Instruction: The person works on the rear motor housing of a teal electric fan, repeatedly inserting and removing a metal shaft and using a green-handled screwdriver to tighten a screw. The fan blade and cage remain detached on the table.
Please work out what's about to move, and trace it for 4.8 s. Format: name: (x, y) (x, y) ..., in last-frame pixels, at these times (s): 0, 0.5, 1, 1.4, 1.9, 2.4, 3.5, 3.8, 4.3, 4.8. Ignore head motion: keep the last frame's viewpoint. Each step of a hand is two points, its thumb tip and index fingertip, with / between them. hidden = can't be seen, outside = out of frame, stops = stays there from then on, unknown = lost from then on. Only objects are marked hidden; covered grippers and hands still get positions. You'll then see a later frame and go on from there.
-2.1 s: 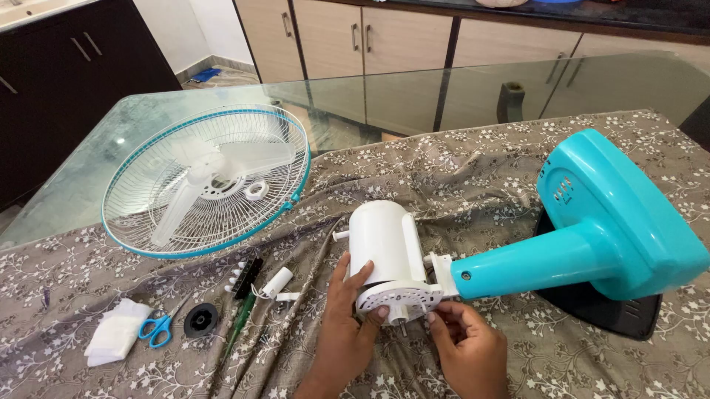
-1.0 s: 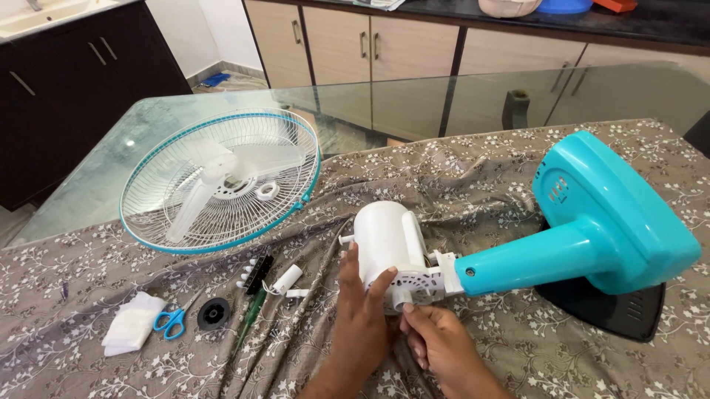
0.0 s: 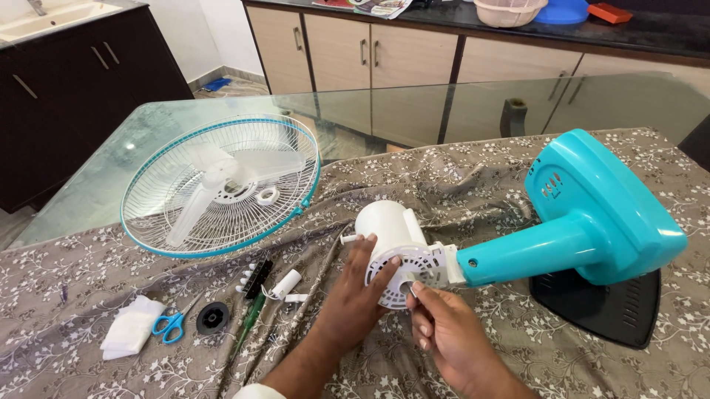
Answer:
teal fan body with white motor housing: (530, 250) (534, 243) (539, 239) (531, 216) (513, 200) (502, 197) (520, 213) (522, 215) (521, 212) (519, 206)
round white perforated motor cover: (406, 277) (412, 273) (418, 269) (440, 268) (443, 264) (446, 268) (453, 260) (453, 263) (455, 260) (460, 263)
left hand: (395, 306)/(401, 259) (412, 299)/(404, 250) (416, 299)/(407, 241) (438, 301)/(421, 238) (447, 306)/(409, 236) (470, 316)/(414, 245) (452, 324)/(405, 252) (452, 319)/(396, 219) (461, 308)/(439, 222) (462, 313)/(439, 232)
right hand: (419, 286)/(412, 307) (434, 290)/(424, 316) (478, 266)/(442, 255) (498, 253)/(464, 242) (499, 243)/(467, 238) (505, 241)/(466, 240) (503, 268)/(518, 235) (478, 269)/(484, 227) (479, 270)/(477, 230) (481, 271)/(473, 224)

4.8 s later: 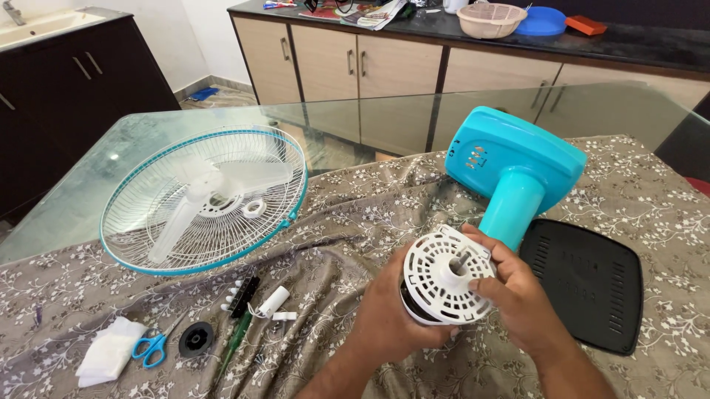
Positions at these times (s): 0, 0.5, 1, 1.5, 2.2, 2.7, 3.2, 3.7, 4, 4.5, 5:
teal fan body with white motor housing: (506, 218) (508, 221) (506, 220) (507, 218) (505, 216) (507, 213) (513, 214) (513, 215) (509, 217) (518, 218) (520, 226)
round white perforated motor cover: (449, 276) (448, 282) (445, 276) (448, 279) (435, 277) (434, 274) (438, 270) (438, 274) (437, 273) (440, 276) (446, 280)
left hand: (452, 329)/(428, 246) (458, 333)/(422, 239) (451, 331)/(391, 235) (485, 340)/(423, 245) (458, 323)/(418, 251) (452, 317)/(423, 257) (455, 330)/(401, 234) (462, 326)/(403, 239) (419, 282)/(370, 227) (416, 282)/(417, 232) (414, 280)/(427, 240)
right hand: (471, 283)/(462, 236) (464, 291)/(465, 241) (452, 285)/(476, 232) (460, 261)/(443, 247) (440, 254)/(444, 256) (437, 247)/(437, 250) (444, 243)/(442, 253) (445, 246)/(450, 257) (441, 246)/(449, 253) (457, 247)/(451, 249) (486, 278)/(493, 264)

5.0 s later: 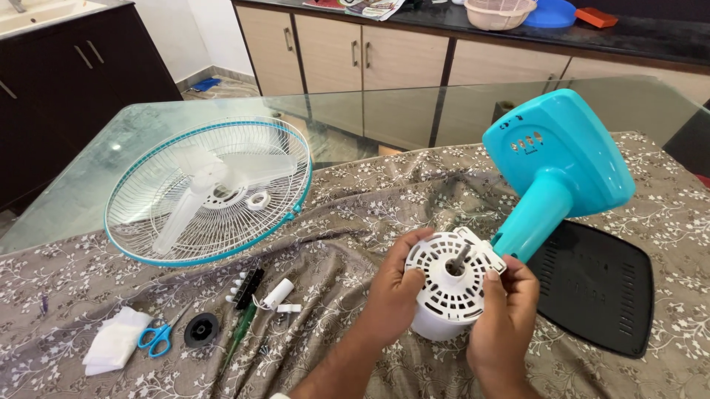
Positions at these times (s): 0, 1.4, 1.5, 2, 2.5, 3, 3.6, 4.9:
teal fan body with white motor housing: (529, 222) (517, 212) (518, 211) (517, 209) (516, 207) (515, 205) (510, 209) (495, 217)
round white perforated motor cover: (453, 276) (454, 275) (453, 275) (454, 276) (457, 278) (456, 274) (455, 277) (479, 294)
left hand: (420, 275)/(434, 235) (434, 246)/(451, 232) (433, 249)/(450, 230) (433, 250)/(455, 233) (435, 252)/(458, 234) (432, 245)/(452, 235) (432, 256)/(464, 226) (444, 277)/(465, 244)
right hand: (494, 274)/(501, 260) (479, 245)/(489, 240) (471, 231)/(469, 227) (466, 232)/(456, 234) (466, 233)/(456, 231) (479, 218)/(459, 232) (502, 221)/(509, 218) (505, 261)/(488, 256)

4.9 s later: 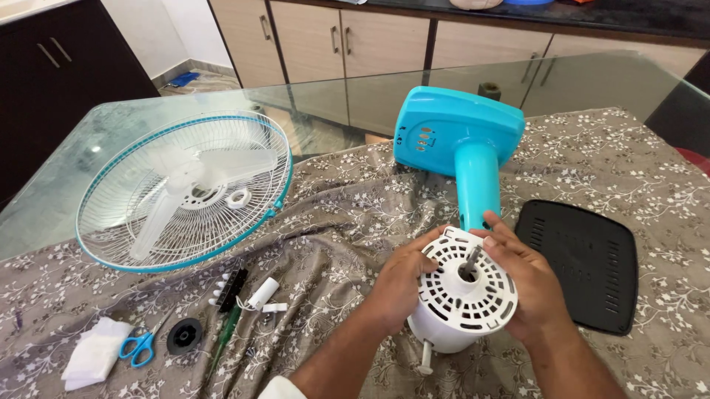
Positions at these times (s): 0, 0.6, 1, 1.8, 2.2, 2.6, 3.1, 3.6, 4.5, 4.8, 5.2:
left hand: (429, 267)/(449, 231) (442, 234)/(456, 247) (424, 245)/(439, 230) (428, 290)/(439, 258) (428, 298)/(438, 260) (452, 313)/(439, 260) (446, 310)/(434, 244) (428, 314)/(439, 263) (427, 282)/(436, 234) (438, 255)/(454, 236) (440, 255)/(453, 228)
right hand: (490, 246)/(473, 242) (482, 247)/(465, 247) (486, 247)/(475, 241) (513, 259)/(495, 250) (488, 300)/(493, 252) (489, 293)/(491, 250) (495, 288)/(494, 252) (500, 293)/(497, 258) (496, 293)/(491, 254) (492, 292)/(489, 247) (489, 288)/(486, 248)

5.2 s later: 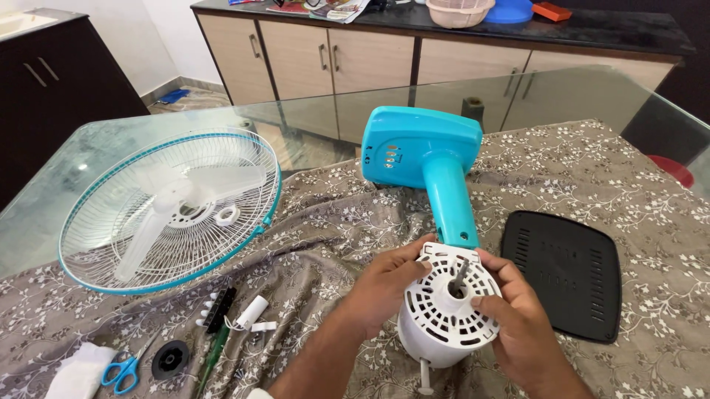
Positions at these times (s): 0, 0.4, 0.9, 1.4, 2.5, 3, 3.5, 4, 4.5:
left hand: (428, 268)/(440, 240) (420, 242)/(435, 247) (435, 246)/(441, 272) (431, 240)/(443, 252) (433, 249)/(440, 259) (436, 261)/(445, 257) (428, 247)/(439, 255) (432, 245)/(436, 255) (426, 250)/(438, 259)
right hand: (477, 299)/(473, 259) (480, 259)/(470, 254) (478, 258)/(468, 255) (491, 248)/(465, 251) (447, 242)/(452, 256) (441, 242)/(443, 253) (437, 250)/(434, 255) (438, 247)/(440, 249) (447, 243)/(445, 251)

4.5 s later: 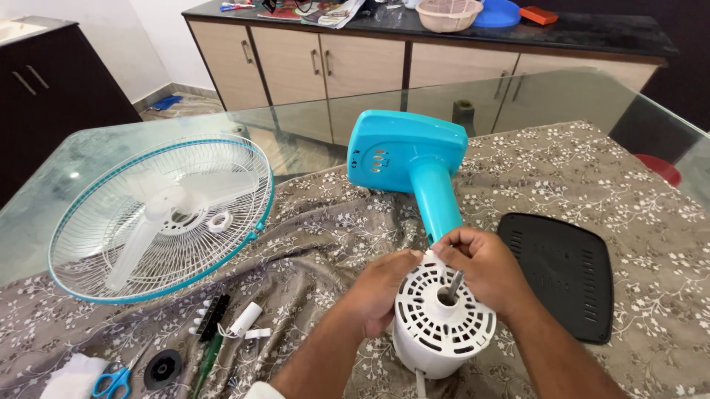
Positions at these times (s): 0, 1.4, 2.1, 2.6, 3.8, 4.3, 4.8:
teal fan body with white motor housing: (439, 215) (436, 217) (438, 219) (439, 222) (471, 209) (505, 225) (492, 230)
round white perforated motor cover: (445, 305) (440, 305) (446, 310) (448, 304) (417, 325) (394, 313) (380, 295)
left hand: (417, 255)/(430, 264) (395, 260)/(408, 250) (415, 324)/(411, 263) (376, 325)/(393, 328) (460, 367)/(367, 298) (413, 369)/(356, 274) (381, 346)/(348, 251)
right hand: (438, 248)/(436, 255) (472, 268)/(457, 258) (482, 319)/(471, 262) (511, 279)/(481, 270) (474, 246)/(450, 222) (504, 230)/(464, 236) (460, 240)/(458, 241)

